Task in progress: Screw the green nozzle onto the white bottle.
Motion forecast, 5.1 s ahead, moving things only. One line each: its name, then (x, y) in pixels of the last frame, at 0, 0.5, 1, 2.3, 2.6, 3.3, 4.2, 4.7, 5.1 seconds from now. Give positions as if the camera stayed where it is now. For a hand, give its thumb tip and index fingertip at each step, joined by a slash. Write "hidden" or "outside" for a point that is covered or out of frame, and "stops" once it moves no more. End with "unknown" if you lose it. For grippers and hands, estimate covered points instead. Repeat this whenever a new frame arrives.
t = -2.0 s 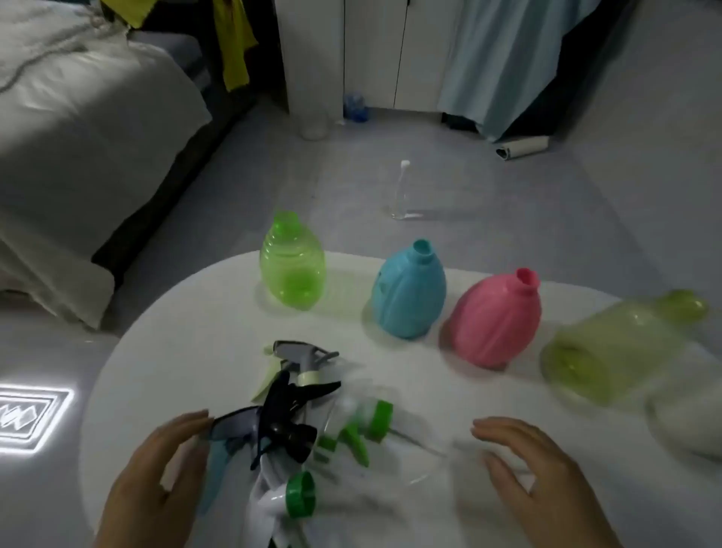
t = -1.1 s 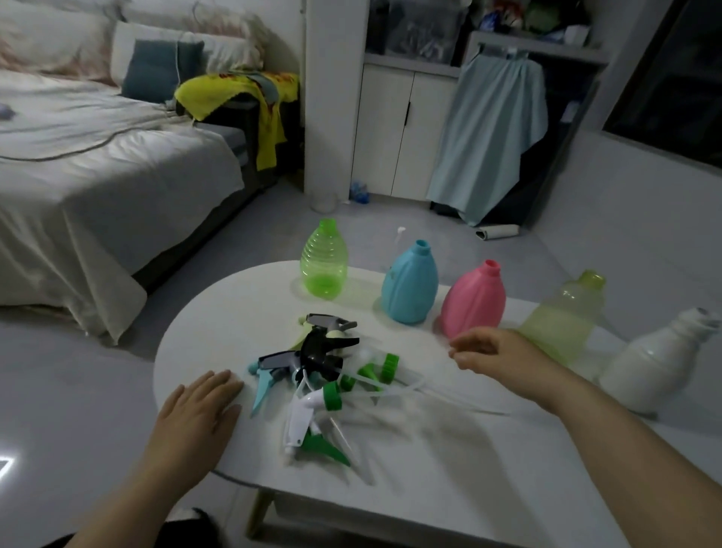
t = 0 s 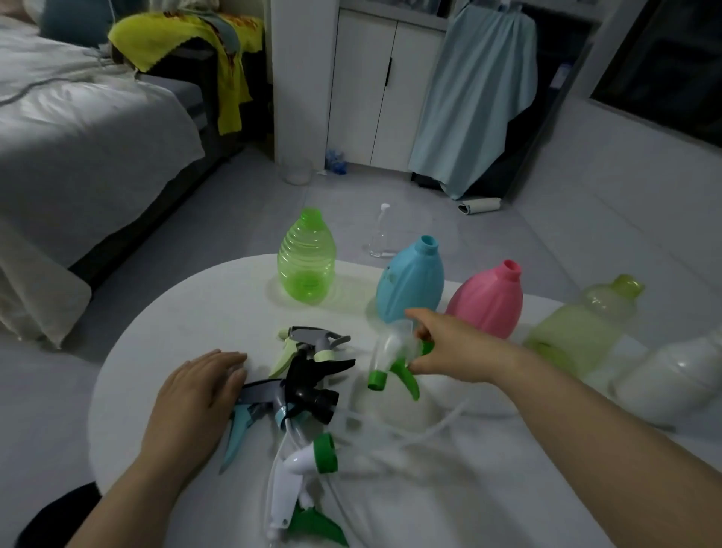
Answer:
translucent spray nozzle with green tip and trigger: (395, 350) (643, 284) outside outside outside (624, 268) (556, 329) (564, 322) (565, 318)
white bottle: (672, 380) (672, 380) (672, 380) (608, 432) (514, 430) (502, 426) (500, 431) (506, 430) (511, 431)
left hand: (238, 372)/(242, 359) (349, 345)/(370, 341) outside (669, 422)/(664, 382) (564, 420)/(567, 384) (541, 424)/(531, 382) (539, 424)/(530, 378) (550, 421)/(524, 368) (540, 420)/(532, 362)
right hand: (396, 365)/(395, 319) (621, 316)/(611, 291) outside outside outside (578, 294)/(603, 288) (581, 403)/(583, 299) (550, 371)/(571, 322) (540, 365)/(546, 285)

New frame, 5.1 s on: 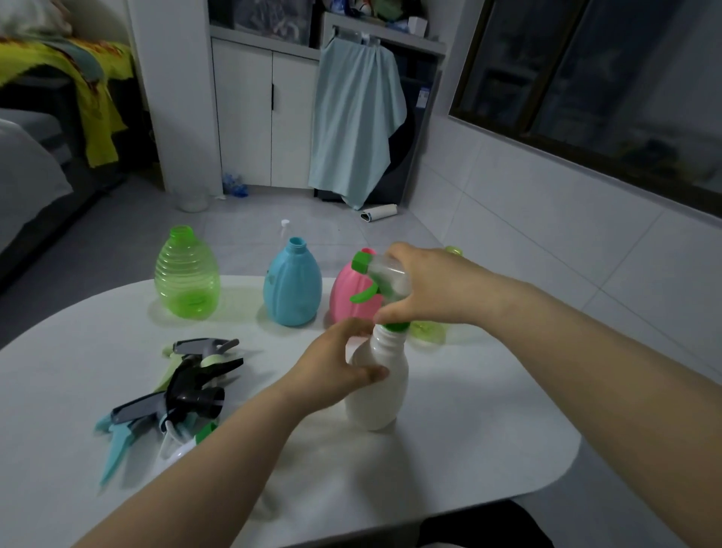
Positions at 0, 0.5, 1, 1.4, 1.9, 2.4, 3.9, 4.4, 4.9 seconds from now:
translucent spray nozzle with green tip and trigger: (384, 280) (388, 282) (395, 289) (401, 288) (403, 288) (403, 287) (528, 242) stops
white bottle: (378, 384) (378, 383) (377, 382) (377, 380) (377, 382) (375, 382) (497, 311) (497, 312) (490, 314)
left hand: (387, 365)/(380, 322) (392, 369)/(383, 340) (390, 369)/(386, 338) (388, 369)/(385, 335) (389, 371)/(392, 334) (390, 370)/(395, 332) (408, 393)/(398, 361) (406, 394)/(395, 361) (398, 473)/(401, 441)
right hand: (368, 318)/(372, 259) (377, 324)/(368, 251) (411, 341)/(398, 298) (381, 321)/(391, 295) (383, 321)/(389, 297) (381, 318)/(383, 299) (510, 269)/(510, 257) (514, 270)/(522, 262) (495, 275)/(491, 265)

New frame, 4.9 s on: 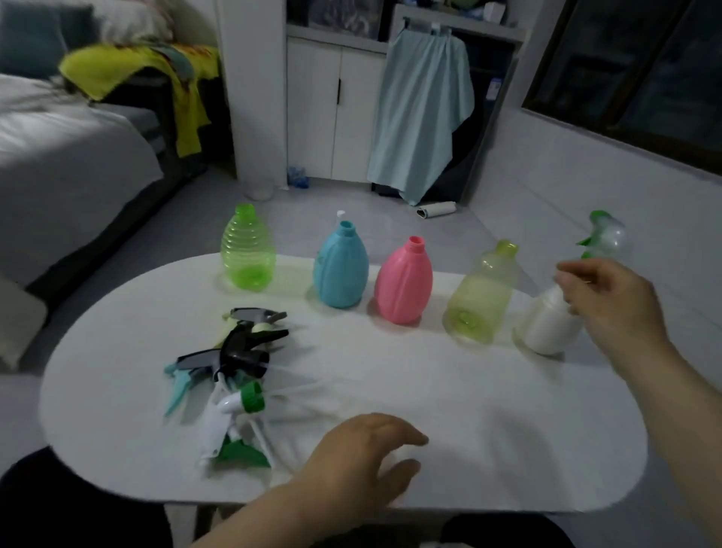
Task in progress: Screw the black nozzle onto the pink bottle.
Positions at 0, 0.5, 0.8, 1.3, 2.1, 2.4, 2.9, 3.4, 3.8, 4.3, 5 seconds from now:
black spray nozzle: (245, 348) (245, 348) (237, 344) (259, 298) (472, 225) (509, 208) (527, 198) (522, 166) (467, 177) (391, 257) (404, 258)
pink bottle: (404, 282) (404, 282) (404, 282) (404, 282) (404, 282) (408, 284) (410, 292) (394, 335) (394, 336) (393, 337) (397, 343)
left hand: (427, 459)/(434, 429) (165, 371)/(159, 345) (173, 370)/(178, 343) (162, 371)/(175, 348) (388, 276)/(389, 250) (422, 267)/(418, 232) (436, 274)/(425, 250) (412, 324)/(403, 287) (412, 326)/(403, 289) (409, 324)/(398, 290) (395, 343)/(405, 288)
right hand: (554, 270)/(551, 260) (254, 345)/(259, 311) (233, 370)/(243, 324) (250, 310)/(252, 296) (461, 247)/(463, 235) (493, 227)/(499, 220) (511, 220)/(521, 211) (503, 189)/(513, 178) (459, 208)/(469, 187) (390, 281)/(393, 267) (395, 301)/(407, 282)

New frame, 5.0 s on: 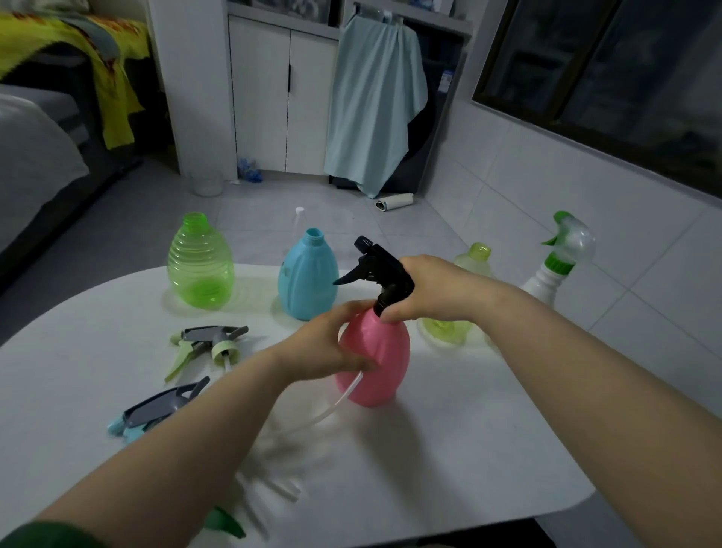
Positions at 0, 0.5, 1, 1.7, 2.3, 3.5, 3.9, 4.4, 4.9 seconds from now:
black spray nozzle: (381, 272) (397, 266) (399, 274) (414, 280) (417, 292) (392, 275) (398, 275) (402, 272) (403, 270)
left hand: (375, 362)/(381, 300) (390, 354)/(392, 297) (402, 359)/(389, 301) (398, 362)/(388, 303) (390, 362)/(388, 305) (389, 363)/(385, 308) (390, 361)/(383, 309) (390, 360)/(381, 309) (392, 355)/(381, 304)
right hand: (374, 319)/(386, 299) (379, 313)/(403, 300) (400, 310)/(392, 281) (392, 313)/(391, 295) (378, 311)/(382, 295) (380, 310)/(403, 292) (383, 313)/(402, 292) (382, 308)/(386, 283) (380, 304)/(387, 282)

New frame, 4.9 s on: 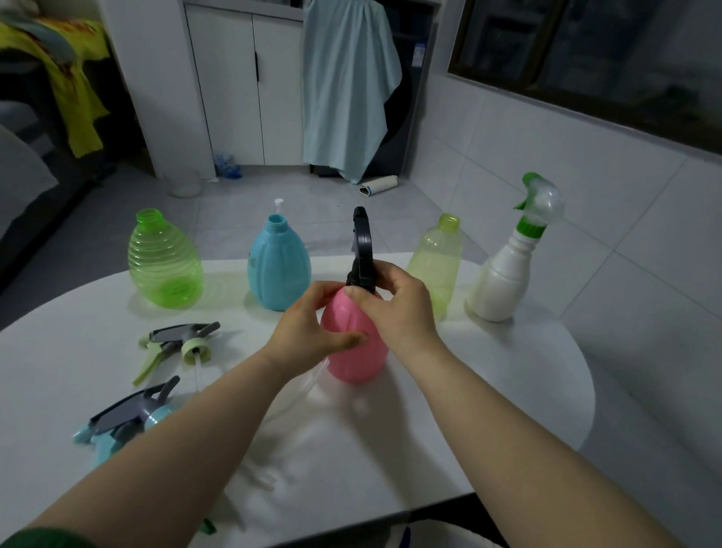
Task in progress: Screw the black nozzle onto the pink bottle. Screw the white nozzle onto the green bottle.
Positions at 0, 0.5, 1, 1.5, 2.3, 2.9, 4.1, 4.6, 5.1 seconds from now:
black spray nozzle: (362, 247) (384, 203) (370, 204) stops
pink bottle: (355, 334) (368, 277) (355, 267) (334, 267) stops
white spray nozzle with dark green trigger: (200, 515) (200, 515) (200, 515) (200, 515) (163, 486) (131, 424) (220, 109) (188, 64) (116, 192)
ribbed green bottle: (165, 261) (165, 261) (165, 261) (165, 261) (165, 261) (165, 261) (166, 261) (173, 287) (170, 292)
left hand: (364, 336)/(349, 285) (319, 337)/(323, 312) (317, 356)/(321, 323) (313, 341)/(317, 312) (72, 431)/(79, 401) (63, 431)/(79, 399) (176, 250)/(128, 213) (174, 282)/(148, 243) (171, 288)/(146, 250)
right hand: (345, 285)/(352, 262) (369, 235)/(372, 220) (353, 234)/(361, 220) (354, 236)/(383, 209) (172, 460)/(170, 419) (142, 436)/(164, 417) (230, 146)/(229, 138) (199, 108)/(197, 96) (133, 230)/(135, 215)

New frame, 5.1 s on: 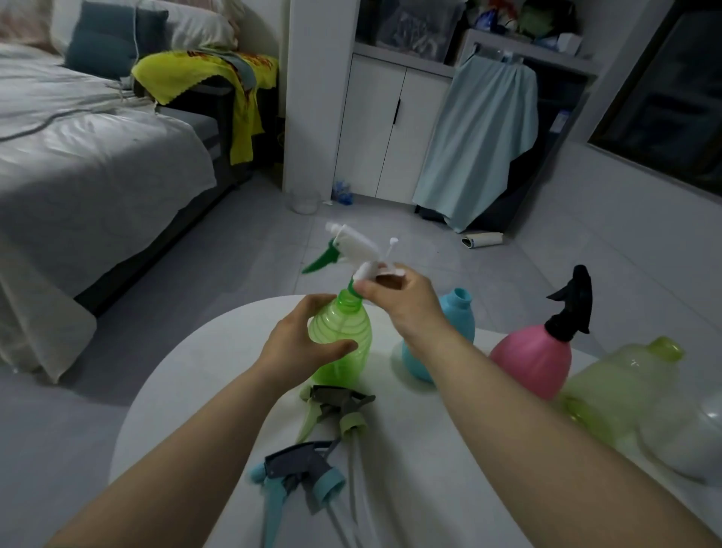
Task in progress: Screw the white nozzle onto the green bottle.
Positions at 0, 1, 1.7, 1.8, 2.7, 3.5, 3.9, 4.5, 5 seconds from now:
white spray nozzle with dark green trigger: (357, 252) (340, 261) (344, 262) (346, 264) (358, 270) (360, 270) (355, 254) (354, 245) (354, 245)
ribbed green bottle: (341, 338) (341, 342) (341, 344) (341, 343) (342, 345) (342, 345) (341, 325) (341, 317) (341, 317)
left hand: (355, 342)/(337, 296) (356, 340)/(334, 297) (357, 341)/(331, 298) (356, 342)/(332, 295) (350, 350)/(342, 294) (351, 349)/(340, 295) (350, 328)/(334, 276) (284, 389)/(280, 353) (270, 410)/(266, 374)
right hand: (348, 284)/(359, 273) (327, 299)/(347, 279) (326, 299)/(346, 272) (349, 306)/(353, 261) (338, 310)/(341, 288) (345, 298)/(354, 280) (361, 328)/(373, 295) (308, 472)/(330, 462) (309, 473)/(319, 482)

